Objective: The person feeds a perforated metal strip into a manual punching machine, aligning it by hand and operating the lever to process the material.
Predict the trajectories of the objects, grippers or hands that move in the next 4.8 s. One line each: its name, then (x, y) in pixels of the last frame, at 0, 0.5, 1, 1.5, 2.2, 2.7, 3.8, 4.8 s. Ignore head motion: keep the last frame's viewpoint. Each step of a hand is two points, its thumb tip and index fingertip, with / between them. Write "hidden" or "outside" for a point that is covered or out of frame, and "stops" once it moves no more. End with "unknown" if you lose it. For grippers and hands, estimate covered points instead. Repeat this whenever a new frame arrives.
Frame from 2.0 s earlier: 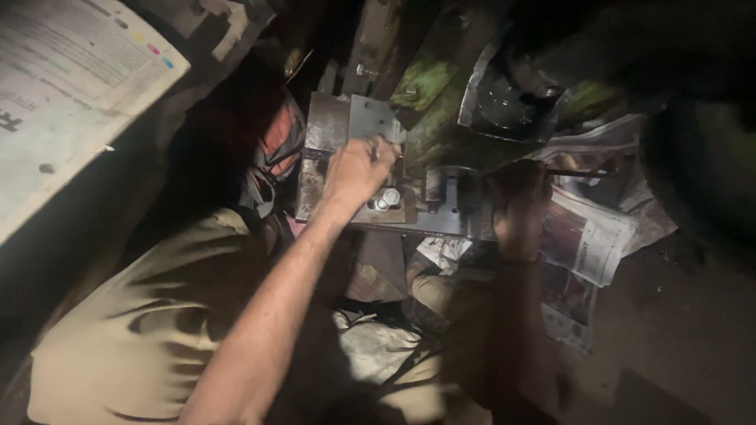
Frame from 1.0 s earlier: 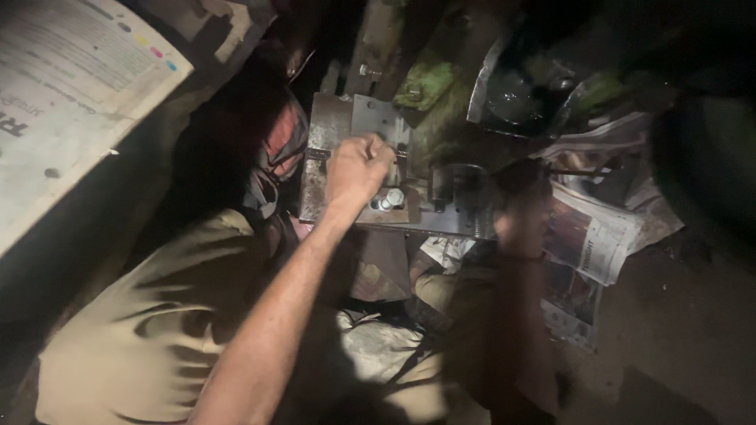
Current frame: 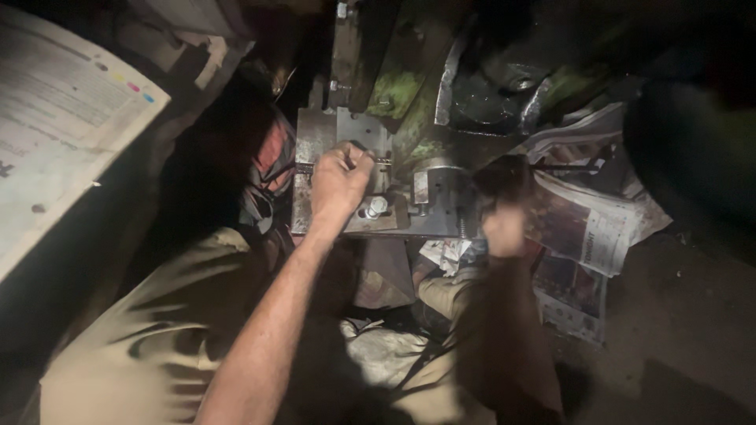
perforated brass strip: (546, 166) (544, 164) (541, 166) (541, 169) (547, 168) (543, 166) (508, 166) (514, 172)
left hand: (369, 154)/(364, 165) (369, 151)/(362, 163) (373, 152)/(365, 166) (371, 151)/(367, 160) (368, 149)/(362, 162) (376, 150)/(377, 171) (374, 147)/(373, 161) (380, 148)/(383, 166)

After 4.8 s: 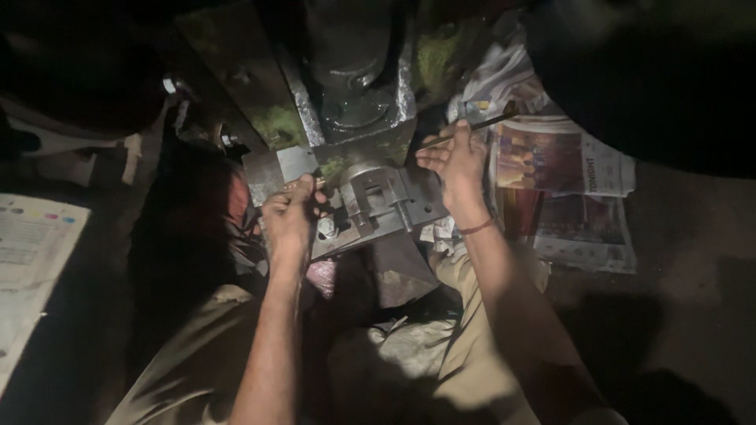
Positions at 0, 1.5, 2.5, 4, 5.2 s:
perforated brass strip: (444, 139) (439, 143) (438, 143) (430, 147) (285, 195)

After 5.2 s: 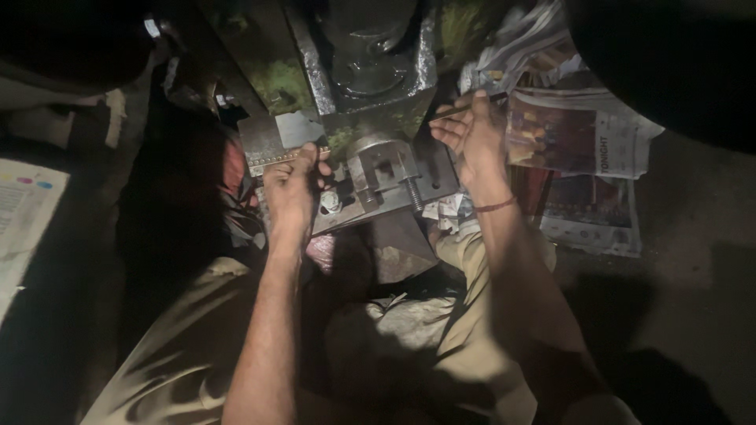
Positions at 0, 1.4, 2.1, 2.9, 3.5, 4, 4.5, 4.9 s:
perforated brass strip: (289, 157) (285, 156) (286, 159) (283, 161) (278, 160) (276, 162) stops
left hand: (311, 146)/(326, 158) (312, 144)/(326, 158) (316, 146)/(330, 169) (319, 149)/(331, 173) (318, 148)/(332, 173) (320, 152)/(319, 165) (320, 147)/(333, 170) (315, 147)/(329, 171)
right hand: (484, 93)/(460, 104) (480, 99)/(455, 106) (471, 104)/(450, 113) (466, 106)/(446, 116) (478, 103)/(455, 114) stops

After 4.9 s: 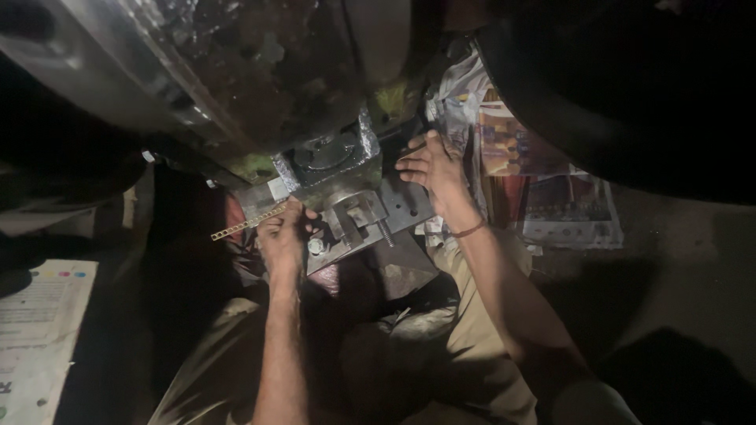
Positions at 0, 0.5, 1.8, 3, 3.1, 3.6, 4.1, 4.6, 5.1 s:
perforated brass strip: (257, 220) (253, 222) (250, 223) (248, 228) (248, 227) (244, 228) (241, 229) (237, 231) (235, 231)
right hand: (432, 131)/(415, 145) (425, 134)/(409, 149) (425, 136)/(409, 149) (420, 141)/(412, 154) (417, 141)/(412, 155) (412, 142)/(411, 161) (409, 142)/(407, 163) (406, 146)/(407, 161) (404, 148)/(406, 162)

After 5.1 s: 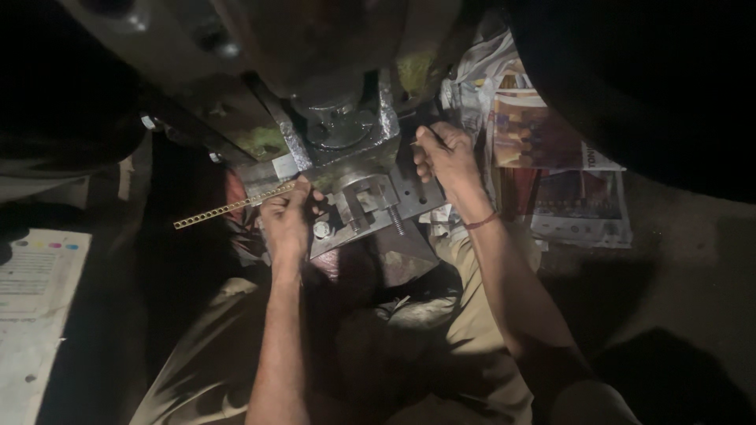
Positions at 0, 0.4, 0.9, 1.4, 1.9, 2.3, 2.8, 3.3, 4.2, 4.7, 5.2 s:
perforated brass strip: (240, 205) (238, 206) (233, 205) (231, 207) (228, 207) (227, 209) (224, 211) (224, 211) (221, 213) (217, 213) (210, 212)
right hand: (419, 130)/(421, 145) (418, 131)/(416, 146) (416, 133)/(416, 148) (415, 134)/(416, 145) (412, 138)/(414, 149) (410, 137)/(413, 151) (409, 139)/(413, 147) (411, 143)/(415, 150) (410, 143)/(411, 151) (407, 146)/(407, 150) (407, 151)/(404, 147)

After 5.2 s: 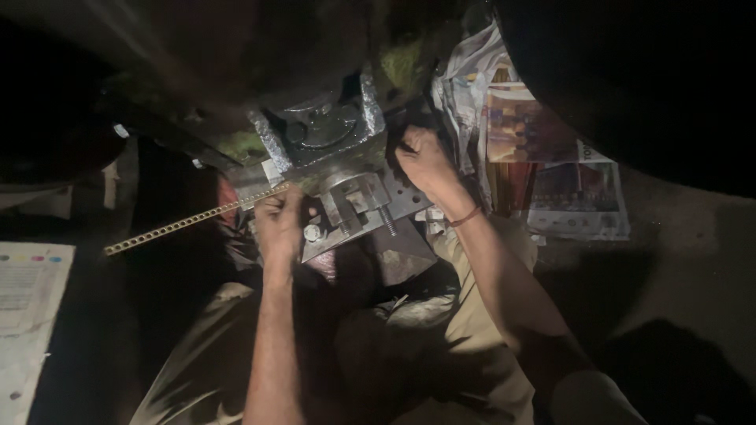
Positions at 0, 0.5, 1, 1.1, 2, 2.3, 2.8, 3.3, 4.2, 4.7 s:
left hand: (295, 184)/(304, 196) (298, 183)/(294, 196) (294, 185)/(305, 191) (293, 186)/(303, 191) (298, 186)/(303, 195) (297, 183)/(294, 179) (290, 190)/(261, 193) (287, 183)/(258, 191) (292, 175)/(298, 181) (287, 174)/(294, 180)
right hand: (398, 150)/(395, 146) (401, 150)/(399, 150) (397, 150)/(404, 146) (395, 151)/(405, 151) (399, 152)/(405, 143) (398, 151)/(398, 143) (515, 190)/(522, 186) (502, 199)/(496, 195) (502, 193)/(500, 192) (506, 198)/(503, 197)

